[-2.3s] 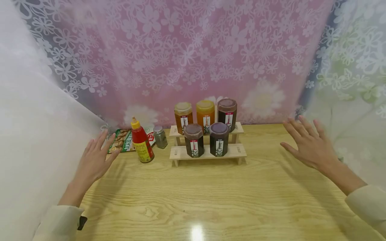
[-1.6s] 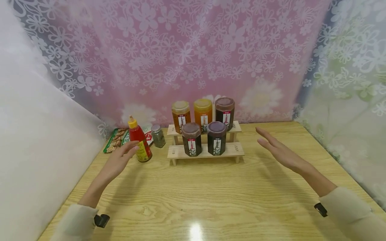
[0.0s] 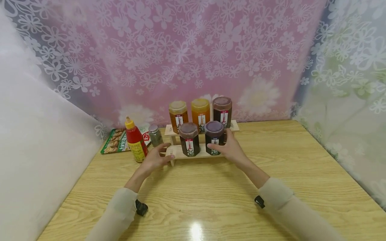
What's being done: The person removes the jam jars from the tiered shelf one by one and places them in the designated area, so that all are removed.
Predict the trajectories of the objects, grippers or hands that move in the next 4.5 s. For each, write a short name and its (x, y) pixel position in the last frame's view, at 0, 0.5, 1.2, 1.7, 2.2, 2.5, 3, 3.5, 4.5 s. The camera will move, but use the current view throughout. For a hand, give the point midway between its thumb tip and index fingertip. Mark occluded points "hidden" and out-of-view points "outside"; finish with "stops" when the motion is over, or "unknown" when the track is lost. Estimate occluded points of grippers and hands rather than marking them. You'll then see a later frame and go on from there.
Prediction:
dark jam jar with purple lid: (214, 138) (215, 138) (223, 143) (234, 143) (254, 139) (263, 142) (274, 142) (282, 135) (284, 134)
right hand: (218, 137) (219, 136) (227, 140) (239, 140) (257, 135) (267, 136) (278, 137) (288, 128) (292, 122)

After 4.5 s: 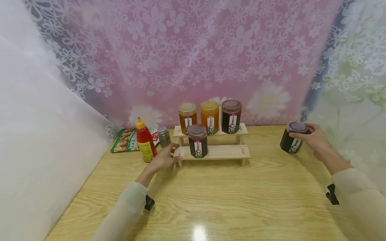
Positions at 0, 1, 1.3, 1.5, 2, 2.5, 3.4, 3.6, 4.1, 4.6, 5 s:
dark red jam jar with mauve lid: (198, 141) (198, 141) (198, 141) (198, 141) (198, 141) (198, 141) (198, 141) (198, 142) (202, 146) (218, 145) (239, 139)
right hand: (302, 127) (276, 125) (258, 131) (248, 136) (226, 141) (213, 143) (202, 143) (202, 142) (205, 145) (220, 144) (240, 139)

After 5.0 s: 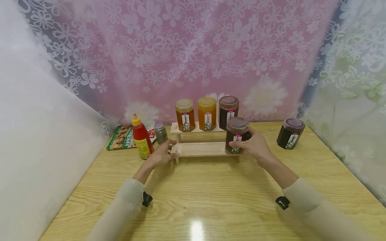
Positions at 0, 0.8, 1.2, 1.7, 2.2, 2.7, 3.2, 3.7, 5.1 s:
dark red jam jar with mauve lid: (236, 136) (261, 131) (264, 136) (265, 138) (265, 135) stops
right hand: (237, 135) (265, 128) (269, 132) (269, 134) (269, 133) (269, 131) (270, 119) (258, 113) (231, 111)

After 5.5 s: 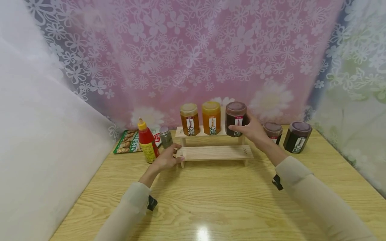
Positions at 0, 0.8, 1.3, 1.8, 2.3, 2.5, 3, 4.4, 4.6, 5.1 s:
dark brown-red jam jar: (236, 119) (242, 124) (248, 130) (263, 139) (282, 150) (289, 153) (303, 156) (310, 154) stops
right hand: (239, 116) (242, 122) (250, 126) (267, 135) (286, 147) (294, 149) (308, 151) (314, 145) (316, 138) (310, 132)

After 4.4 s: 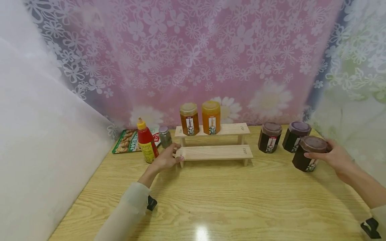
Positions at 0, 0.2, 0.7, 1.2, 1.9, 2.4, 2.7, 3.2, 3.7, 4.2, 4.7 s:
yellow-orange jam jar: (212, 118) (212, 118) (212, 118) (212, 118) (212, 118) (212, 118) (212, 118) (211, 117) (213, 118) (220, 123) (229, 128)
right hand: (313, 144) (315, 138) (309, 132) (280, 131) (246, 124) (230, 119) (222, 115) (213, 115) (214, 116) (221, 120) (229, 126)

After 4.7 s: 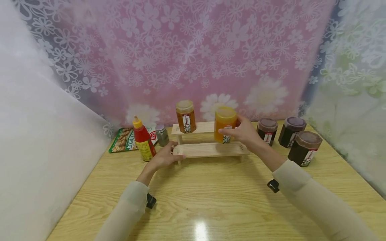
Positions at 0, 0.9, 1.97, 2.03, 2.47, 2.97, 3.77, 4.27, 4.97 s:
yellow-orange jam jar: (225, 125) (258, 137) (273, 149) stops
right hand: (225, 123) (259, 134) (275, 145) (276, 144) (275, 144) (278, 141) (276, 124) (258, 122) (230, 119)

